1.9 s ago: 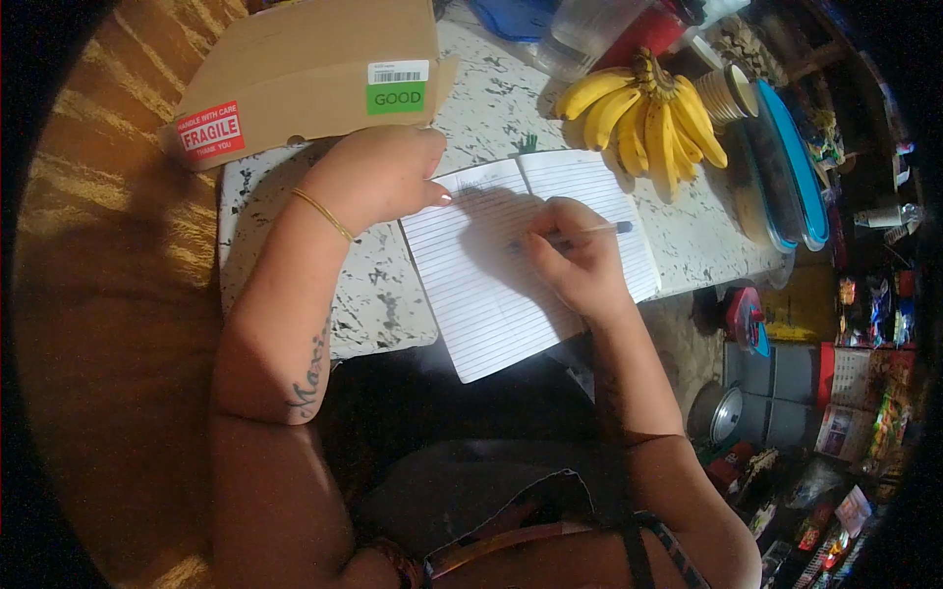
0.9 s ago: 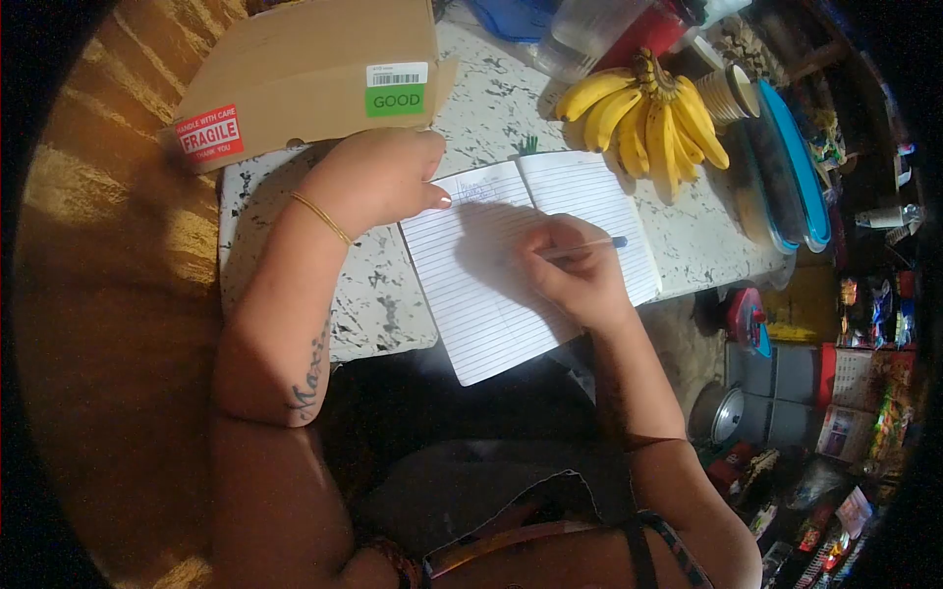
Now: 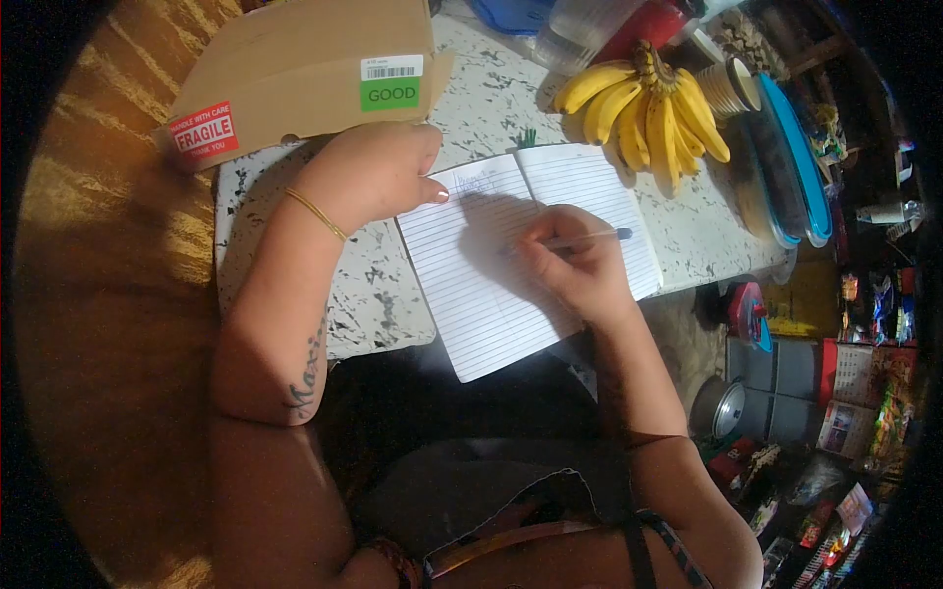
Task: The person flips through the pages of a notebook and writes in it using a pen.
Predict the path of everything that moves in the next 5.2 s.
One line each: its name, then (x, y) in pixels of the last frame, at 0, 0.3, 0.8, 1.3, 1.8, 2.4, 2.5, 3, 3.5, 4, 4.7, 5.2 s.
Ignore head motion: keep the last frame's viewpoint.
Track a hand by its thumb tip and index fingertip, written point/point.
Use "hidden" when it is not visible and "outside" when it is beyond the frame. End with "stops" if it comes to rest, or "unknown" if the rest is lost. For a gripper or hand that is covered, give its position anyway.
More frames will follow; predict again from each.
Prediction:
clear pen with blue ends: (567, 241) (570, 241) (575, 237) (576, 238) (578, 237) (629, 212) (628, 216) (612, 240) (621, 218) stops
right hand: (524, 252)/(530, 245) (526, 252)/(532, 245) (533, 244)/(538, 239) (534, 246)/(539, 239) (537, 244)/(541, 239) (635, 193)/(621, 189) (632, 198)/(619, 195) (583, 236)/(589, 224) (626, 206)/(611, 199) stops

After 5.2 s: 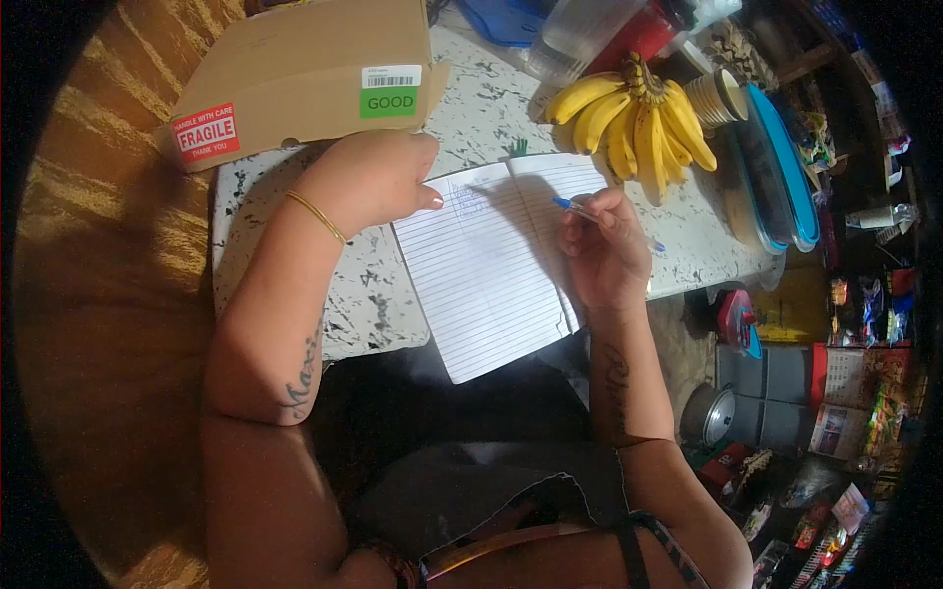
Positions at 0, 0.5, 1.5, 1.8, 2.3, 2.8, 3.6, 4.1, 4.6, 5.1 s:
clear pen with blue ends: (607, 224) (593, 215) (566, 237) (591, 214) (587, 215) (590, 213) (617, 201) (596, 218) (561, 242) (585, 216)
right hand: (609, 212)/(598, 210) (583, 203)/(577, 198) (523, 234)/(528, 239) (575, 195)/(569, 208) (572, 193)/(566, 205) (567, 210)/(565, 198) (616, 196)/(607, 184) (576, 217)/(570, 215) (524, 255)/(522, 248) (559, 213)/(553, 212)

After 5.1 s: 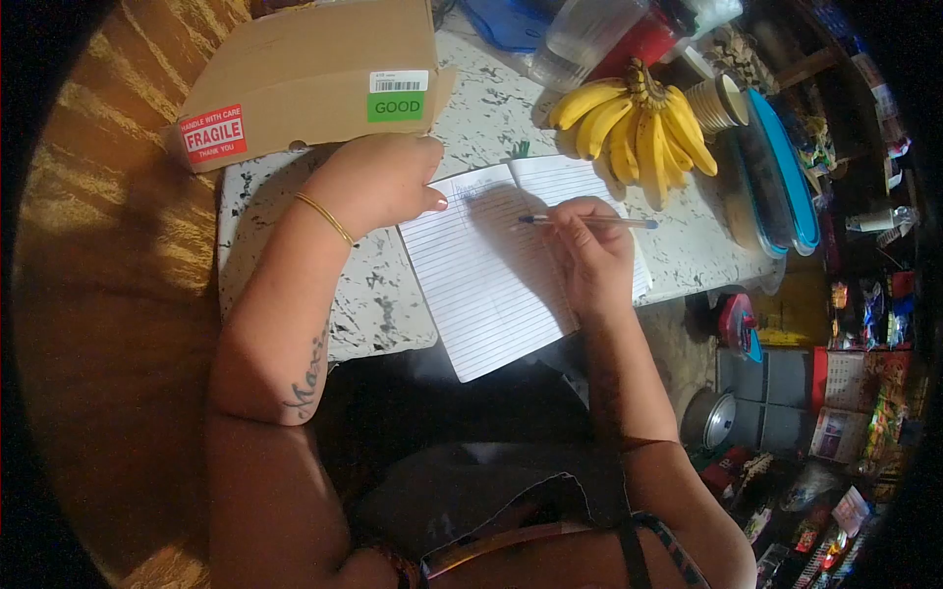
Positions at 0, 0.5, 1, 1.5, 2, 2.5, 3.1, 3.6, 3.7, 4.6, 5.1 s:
clear pen with blue ends: (588, 221) (615, 213) (613, 214) (590, 228) (567, 244) (570, 238) (584, 224) (558, 141) (552, 133) (562, 165) (655, 237)
left hand: (437, 200)/(413, 180) (436, 201)/(413, 180) (436, 201)/(413, 181) (471, 194)/(463, 173) (532, 228)/(518, 212) (533, 246)/(511, 232) (532, 192)/(549, 174) (491, 149)/(513, 128) (485, 141)/(504, 122) (492, 162)/(495, 147) (469, 127)/(466, 132)
right hand: (562, 217)/(556, 216) (602, 200)/(598, 191) (595, 201)/(592, 191) (560, 215)/(560, 205) (530, 224)/(536, 212) (530, 231)/(538, 214) (561, 210)/(557, 190) (517, 136)/(502, 129) (509, 125)/(492, 127) (519, 161)/(501, 173) (645, 205)/(634, 207)

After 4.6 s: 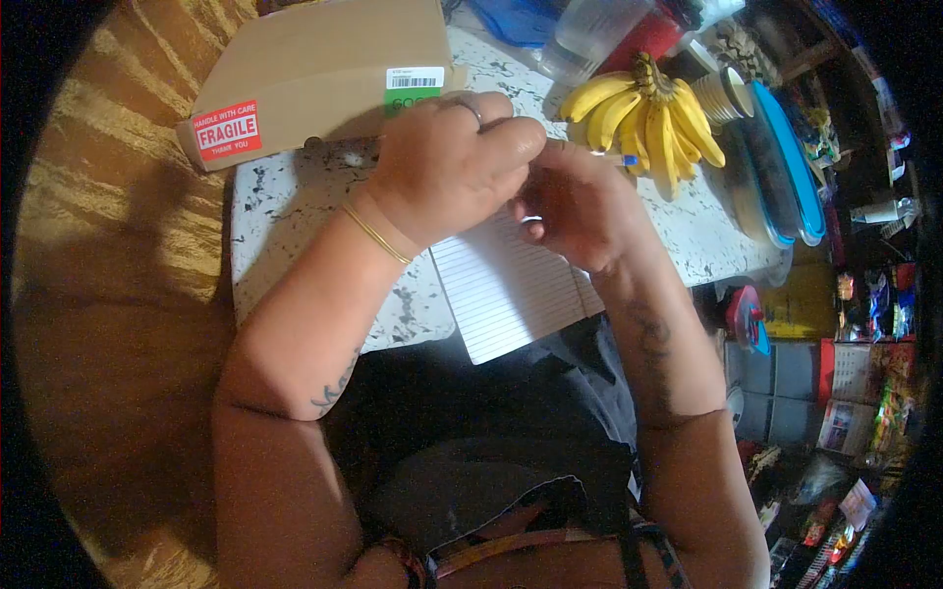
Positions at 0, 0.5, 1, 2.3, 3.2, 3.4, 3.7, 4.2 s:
clear pen with blue ends: (581, 155) (669, 226) (661, 223) (676, 239) (641, 218) (642, 218) (639, 219) (631, 211)
left hand: (512, 152)/(516, 137) (488, 118)/(484, 123) (479, 143)/(492, 142) (462, 194)/(443, 169) (467, 217)/(439, 196) (465, 224)/(437, 201) (464, 220)/(434, 200) (458, 219)/(430, 201)
right hand: (539, 151)/(520, 163) (657, 195)/(647, 197) (646, 199)/(632, 198) (660, 216)/(660, 213) (631, 202)/(625, 203) (636, 201)/(627, 202) (633, 202)/(625, 204) (617, 191)/(614, 197)

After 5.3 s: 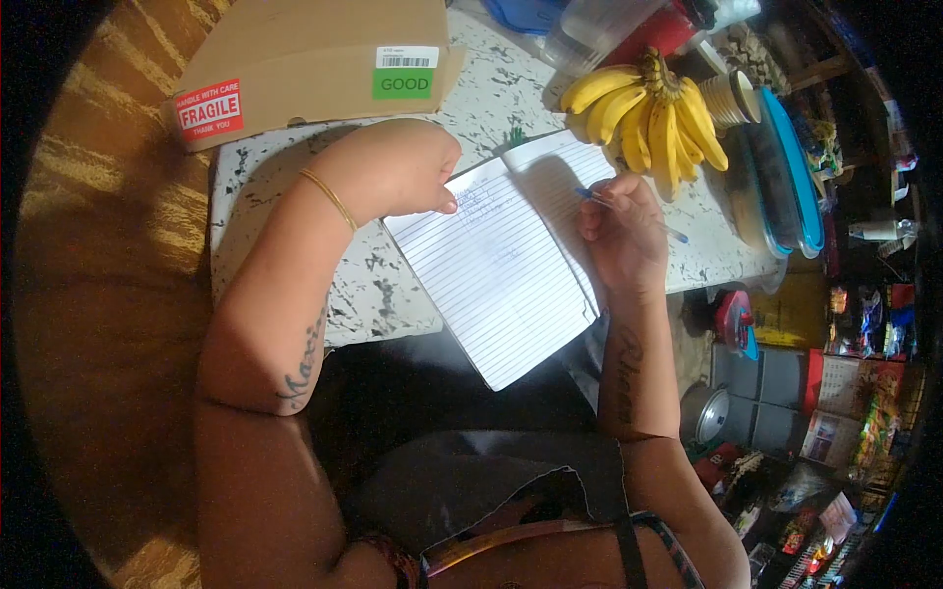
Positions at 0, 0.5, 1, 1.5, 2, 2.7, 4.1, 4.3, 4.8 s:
clear pen with blue ends: (631, 214) (632, 214) (628, 222) (626, 219) (624, 220) (605, 229) (628, 241) (616, 236) (605, 247)
left hand: (446, 208)/(422, 185) (448, 207)/(423, 184) (447, 208)/(425, 184) (447, 210)/(426, 185) (448, 203)/(430, 178) (557, 180)/(561, 184) (561, 201)/(552, 197) (562, 198)/(562, 193) (568, 204)/(558, 204)
right hand: (622, 193)/(615, 198) (636, 190)/(622, 195) (613, 206)/(611, 203) (608, 202)/(609, 203) (606, 201)/(605, 201) (561, 198)/(565, 196) (580, 207)/(586, 205) (568, 203)/(574, 197) (559, 216)/(568, 202)

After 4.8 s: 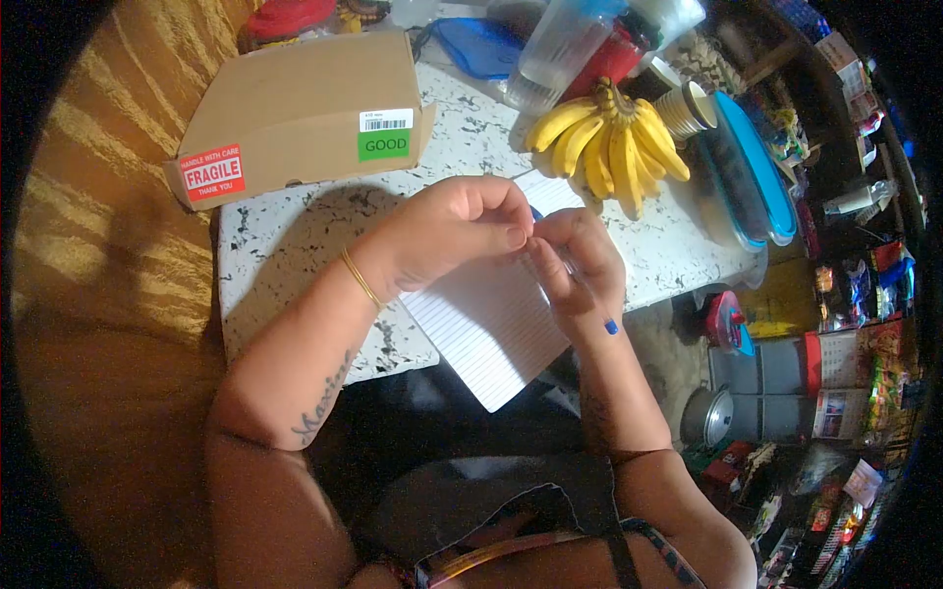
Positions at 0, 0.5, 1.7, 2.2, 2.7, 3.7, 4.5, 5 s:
clear pen with blue ends: (573, 269) (570, 279) (579, 257) (584, 272) (622, 267) (588, 262) stops
left hand: (533, 237)/(525, 239) (535, 263)/(508, 249) (538, 220)/(536, 223) (538, 265)/(517, 256) (479, 199)/(464, 196) (476, 200)/(456, 193) (471, 196)/(460, 193) (476, 183)/(475, 193)
right hand: (530, 248)/(536, 235) (522, 256)/(535, 245) (540, 226)/(534, 224) (534, 249)/(548, 233) (590, 243)/(592, 233) (552, 249)/(555, 242) stops

